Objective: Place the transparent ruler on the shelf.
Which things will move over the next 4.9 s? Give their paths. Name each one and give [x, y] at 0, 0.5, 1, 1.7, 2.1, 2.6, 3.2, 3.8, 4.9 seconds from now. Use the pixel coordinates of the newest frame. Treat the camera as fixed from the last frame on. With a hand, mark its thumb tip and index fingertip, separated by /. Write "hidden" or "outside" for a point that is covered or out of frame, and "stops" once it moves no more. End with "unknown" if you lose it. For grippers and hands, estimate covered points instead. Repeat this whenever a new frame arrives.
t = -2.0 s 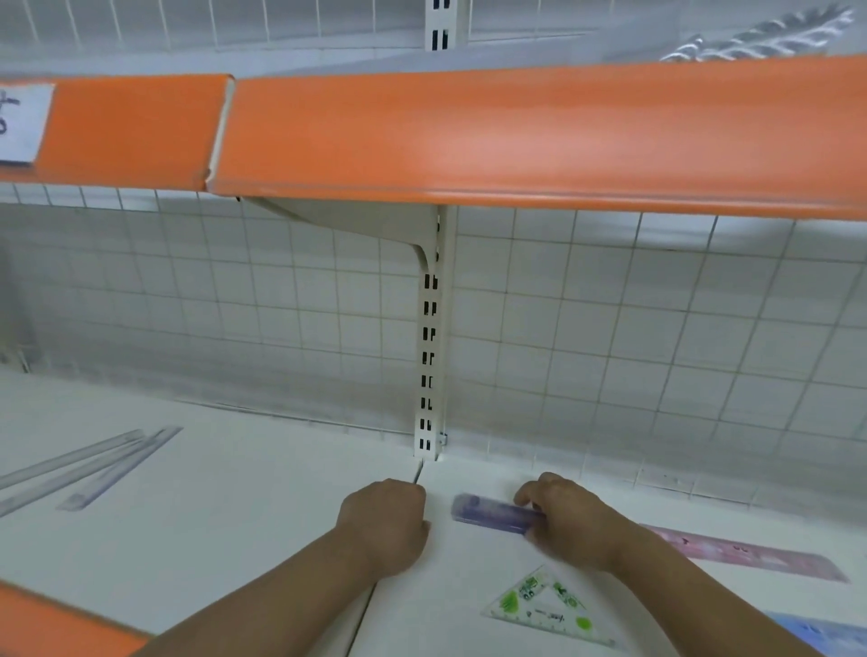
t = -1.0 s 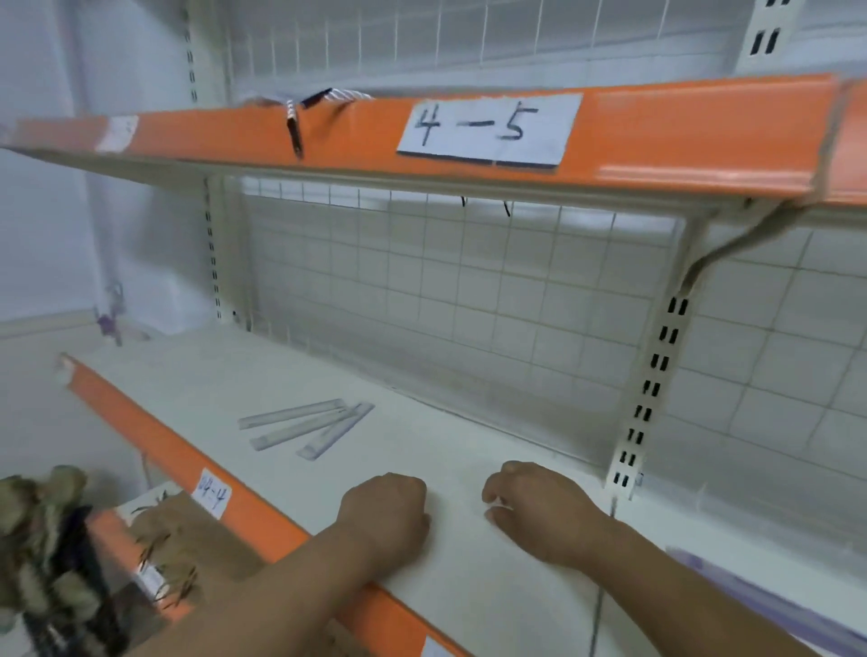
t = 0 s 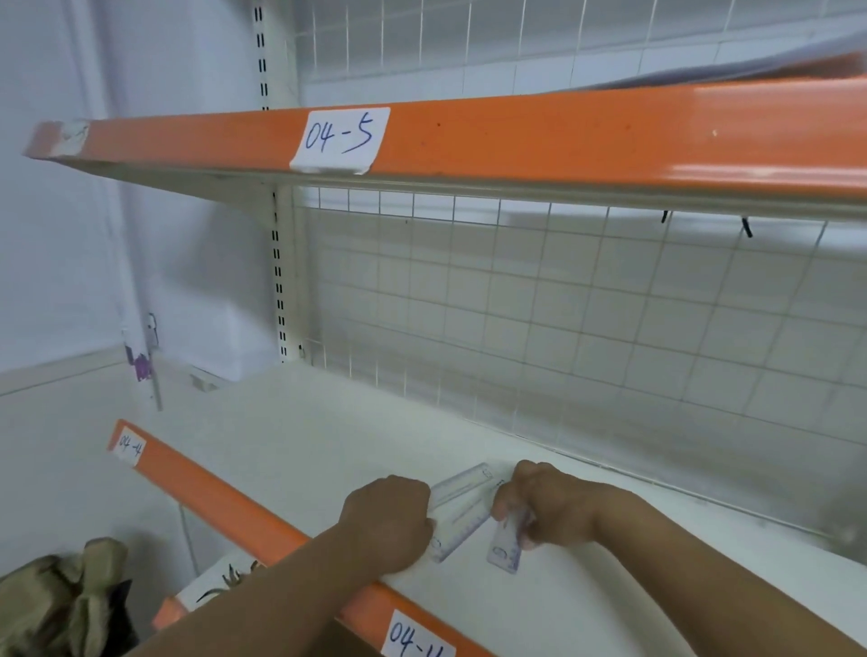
translucent purple-tinted ruler: [512, 531] [500, 528] [589, 544] outside outside outside outside outside outside
left hand: [434, 505]/[421, 503] [481, 542]/[472, 506] [569, 543]/[546, 528] [839, 636]/[792, 591] outside outside outside [570, 566]/[540, 533] [431, 544]/[425, 494]
right hand: [518, 535]/[489, 512] [522, 507]/[501, 513] [601, 552]/[577, 507] outside outside outside outside [636, 568]/[609, 530] [489, 505]/[465, 503]

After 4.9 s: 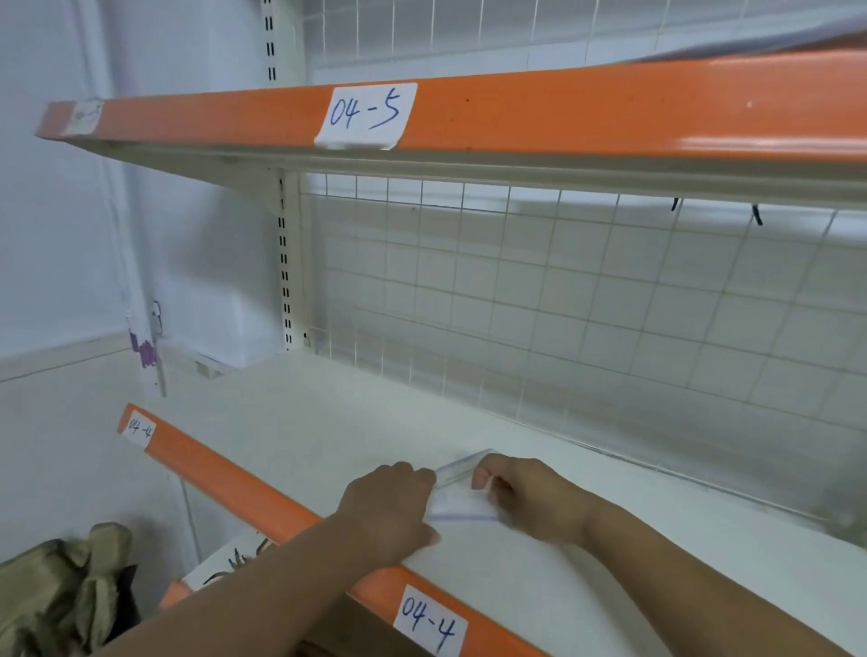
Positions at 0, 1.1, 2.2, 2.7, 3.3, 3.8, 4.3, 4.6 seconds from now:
transparent ruler: [463, 504] [560, 514] outside outside outside outside stops
left hand: [441, 524]/[434, 477] [525, 535]/[507, 502] outside outside outside outside outside [456, 618]/[424, 606]
right hand: [498, 488]/[474, 486] [636, 533]/[608, 502] outside outside outside outside [734, 634]/[693, 577] [569, 579]/[550, 541]

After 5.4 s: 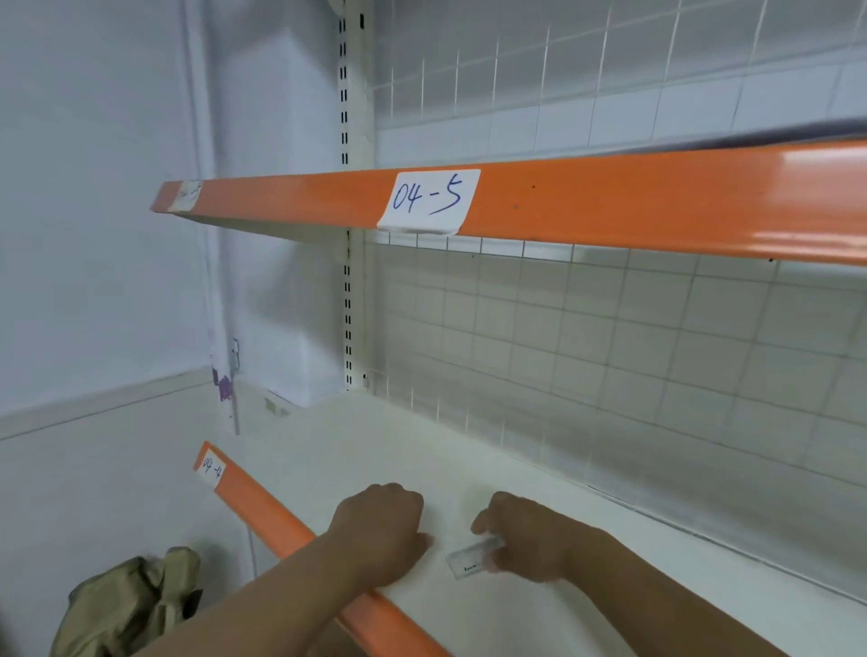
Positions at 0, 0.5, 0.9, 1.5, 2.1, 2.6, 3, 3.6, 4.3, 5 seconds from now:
transparent ruler: [481, 555] [481, 549] [520, 504] [490, 519] [592, 573] outside hidden outside outside outside
left hand: [431, 527]/[412, 507] [445, 508]/[433, 488] [481, 525]/[459, 496] [461, 532]/[460, 504] [527, 579]/[522, 541] outside outside outside outside outside
right hand: [482, 553]/[469, 519] [499, 550]/[494, 532] [543, 476]/[549, 429] [515, 519]/[511, 499] [653, 603]/[652, 576] outside unknown

